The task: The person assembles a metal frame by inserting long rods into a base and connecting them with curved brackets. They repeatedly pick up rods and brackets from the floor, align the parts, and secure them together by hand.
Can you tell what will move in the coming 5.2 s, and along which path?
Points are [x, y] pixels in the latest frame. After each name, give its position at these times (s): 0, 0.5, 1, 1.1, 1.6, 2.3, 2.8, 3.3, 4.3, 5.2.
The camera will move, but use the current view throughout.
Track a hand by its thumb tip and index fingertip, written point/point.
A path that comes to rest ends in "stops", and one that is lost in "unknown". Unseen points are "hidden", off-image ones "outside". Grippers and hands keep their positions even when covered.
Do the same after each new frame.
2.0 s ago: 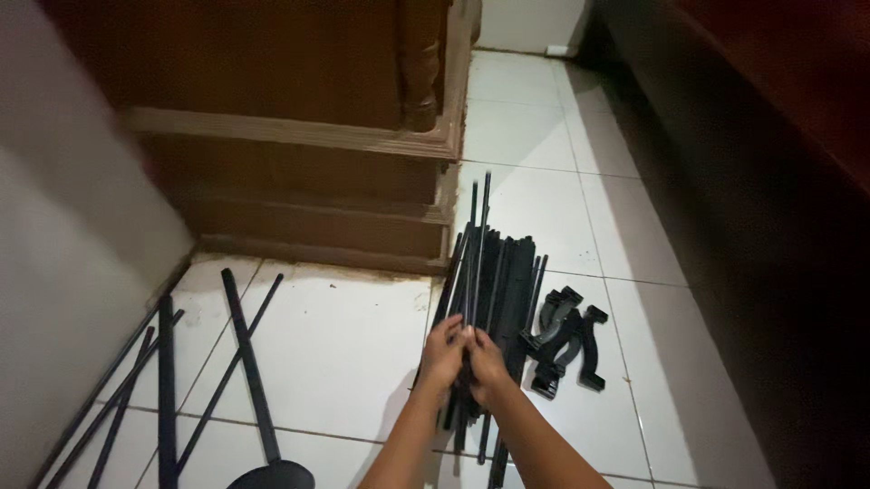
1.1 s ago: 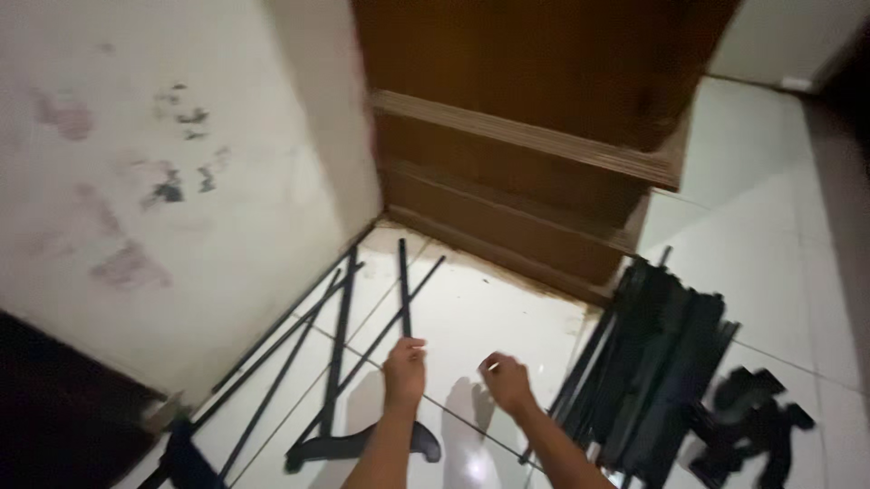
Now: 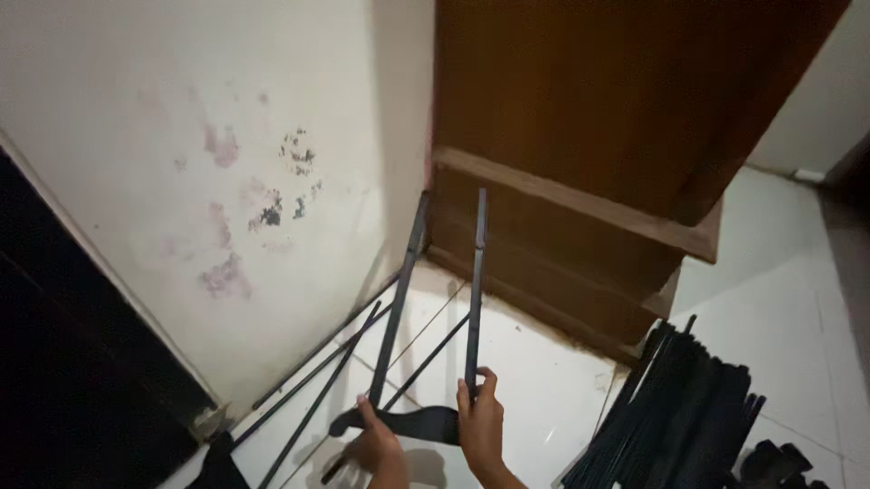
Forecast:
black curved base piece: [415, 424] [441, 312] [497, 314] [497, 322] [464, 382] [523, 398] [546, 422] [519, 436] [615, 422] [703, 479]
flat black bar with holes: [477, 292] [574, 140] [651, 192] [661, 171] [660, 204] [620, 195] [645, 159] [674, 234] outside [830, 466]
flat black bar with holes: [400, 299] [455, 132] [527, 163] [527, 140] [503, 210] [618, 218] [639, 204] [735, 208] [836, 365] [779, 472]
left hand: [367, 398]/[371, 436] [453, 280]/[464, 293] [505, 271]/[528, 299] [511, 287]/[530, 313] [482, 346]/[496, 364] [453, 326]/[505, 358] [464, 337]/[515, 384] [433, 342]/[476, 385] [609, 397]/[587, 378] [719, 479]/[698, 452]
right hand: [462, 384]/[476, 377] [523, 270]/[511, 264] [654, 240]/[607, 261] [652, 233]/[608, 267] [610, 241]/[615, 282] [562, 252]/[557, 279] [565, 255]/[573, 269] [602, 242]/[609, 258] [769, 429]/[747, 432] [759, 486]/outside

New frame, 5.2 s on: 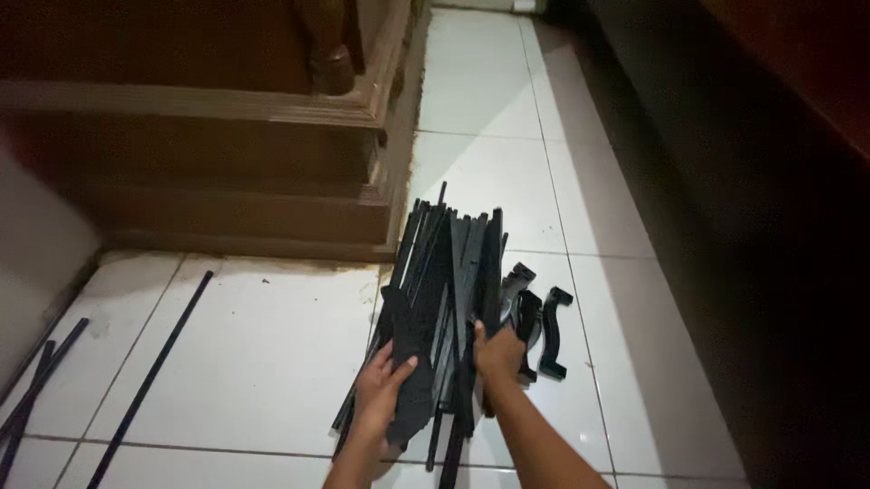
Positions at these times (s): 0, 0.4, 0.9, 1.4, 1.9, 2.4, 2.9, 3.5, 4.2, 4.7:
black curved base piece: [408, 364] [435, 338] [440, 338] [447, 329] stops
thin black rod: [150, 379] [150, 379] [150, 379] [150, 379] [150, 379] [160, 420] [150, 415] [177, 313] [465, 252] [486, 296]
pair of thin black rods: [30, 398] [30, 398] [30, 398] [30, 398] [30, 398] outside outside [141, 315] [452, 236] [472, 302]
left hand: [415, 359]/[406, 338] [436, 344]/[424, 321] [427, 337]/[420, 313] [105, 375]/[104, 372] outside outside outside [53, 361]/[102, 369] [461, 273]/[458, 271] [457, 326]/[462, 317]
right hand: [476, 328]/[496, 345] [484, 337]/[498, 339] [473, 323]/[481, 318] [275, 334]/[279, 333] [52, 451]/[75, 457] [54, 487]/[86, 465] [69, 464]/[86, 451] [76, 392]/[82, 375] [475, 289]/[471, 341] [468, 307]/[476, 326]

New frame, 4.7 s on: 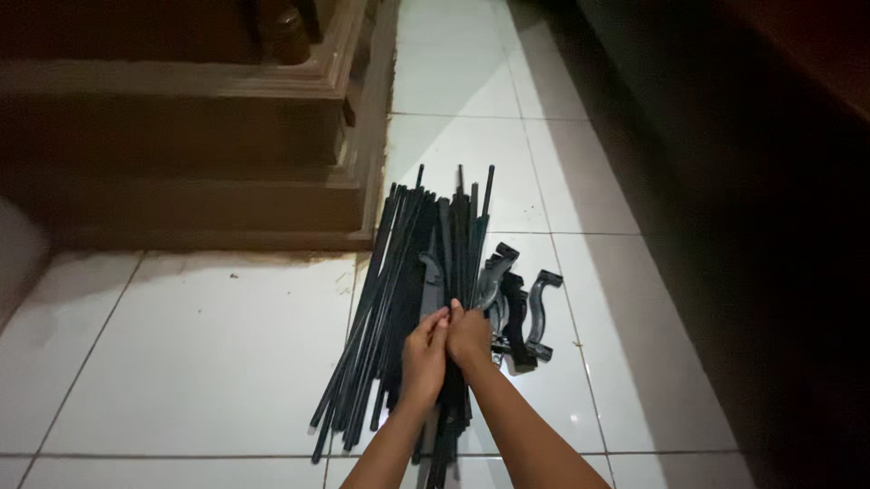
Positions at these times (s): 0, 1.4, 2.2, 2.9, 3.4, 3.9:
black curved base piece: hidden outside outside [143, 267] outside outside
left hand: [442, 323]/[447, 314] outside outside [30, 412]/outside outside outside
right hand: [454, 302]/[463, 323] outside outside [82, 226]/[94, 240] outside outside

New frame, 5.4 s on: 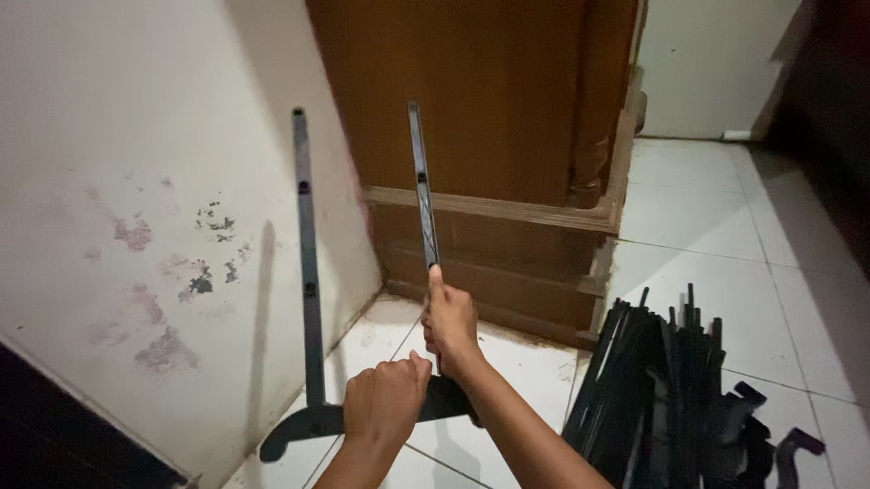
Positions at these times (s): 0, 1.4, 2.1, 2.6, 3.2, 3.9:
black curved base piece: [381, 410] [344, 417] [348, 424] [346, 449] [383, 349] [717, 463]
flat black bar with holes: [430, 238] [399, 239] [395, 257] [444, 177] [358, 275] [780, 382]
flat black bar with holes: [309, 258] [391, 236] [389, 260] [444, 181] [350, 286] [788, 380]
left hand: [420, 369]/[407, 397] [317, 381]/[294, 369] [282, 356]/[294, 363] [264, 387]/[275, 412] [296, 272]/[335, 288] [665, 435]/[657, 427]
right hand: [434, 263]/[430, 303] [357, 255]/[344, 281] [346, 270]/[354, 281] [391, 227]/[400, 232] [413, 391]/[420, 370] [714, 445]/[731, 450]

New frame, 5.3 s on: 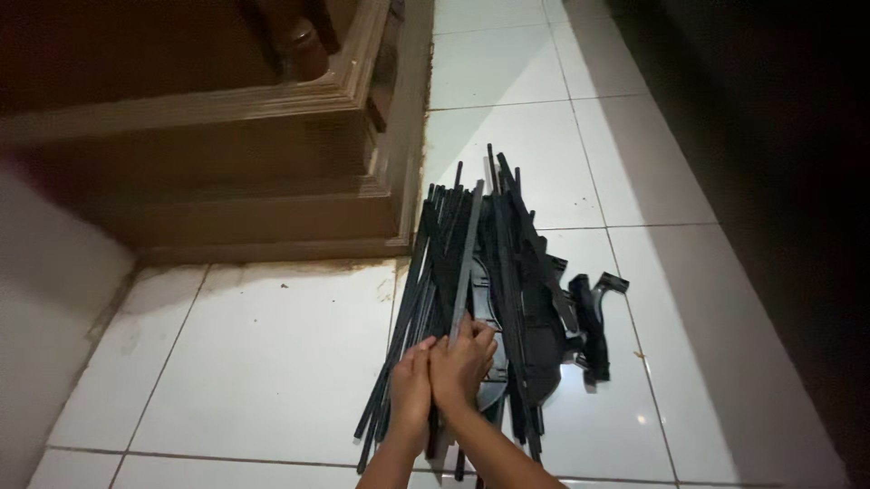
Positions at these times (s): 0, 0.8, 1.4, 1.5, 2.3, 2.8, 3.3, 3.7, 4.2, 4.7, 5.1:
black curved base piece: [487, 333] [487, 333] [487, 333] [487, 333] [487, 333] [487, 333] [487, 333] [487, 333] [505, 350] [363, 386] [349, 449]
flat black bar with holes: [459, 299] [439, 322] [439, 322] [439, 322] [439, 322] [439, 322] [439, 322] [439, 322] [439, 322] hidden hidden
left hand: [423, 348]/[437, 344] [415, 340]/[420, 340] [357, 306]/[379, 317] [328, 312]/[356, 333] outside outside [241, 444]/[303, 466] [307, 410]/[338, 425] [309, 397]/[336, 414] [260, 431]/[344, 459] outside/[344, 470]
right hand: [444, 340]/[466, 316] [443, 350]/[469, 323] [425, 315]/[430, 312] [432, 307]/[430, 309] outside outside [485, 451]/[475, 437] [492, 377]/[507, 376] [488, 398]/[526, 389] [398, 451]/[421, 423] [346, 467]/[357, 408]

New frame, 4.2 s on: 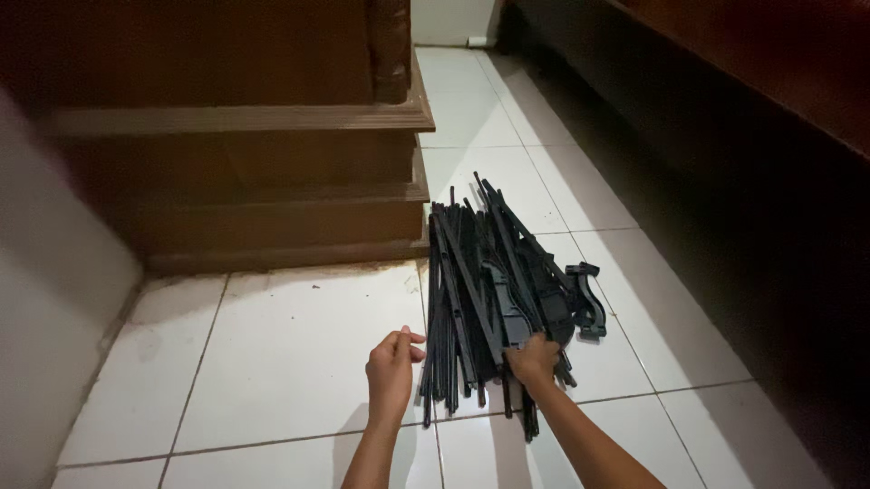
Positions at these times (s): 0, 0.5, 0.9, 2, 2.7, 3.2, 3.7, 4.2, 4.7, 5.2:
black curved base piece: [513, 316] [444, 319] [447, 360] [377, 367] [372, 350] [386, 370] [406, 391] [407, 408] [413, 421] [415, 420]
flat black bar with holes: [469, 292] hidden hidden [485, 303] [503, 264] [493, 292] [504, 289] [543, 321] [547, 310] [549, 314]
left hand: [406, 329]/[423, 345] [398, 336]/[456, 357] [449, 378]/[455, 367] [370, 354]/[355, 348] [343, 354]/[351, 341] [353, 359]/[366, 351] [385, 359]/[408, 357] [380, 354]/[408, 370] [396, 356]/[417, 365] [400, 357]/[416, 365]
right hand: [508, 351]/[535, 341] [493, 348]/[508, 325] [471, 349]/[469, 313] [452, 342]/[465, 344] [496, 333]/[495, 355] [491, 348]/[500, 334] [490, 328]/[476, 319] [473, 324]/[468, 334] [468, 325]/[482, 333] [468, 325]/[483, 335]

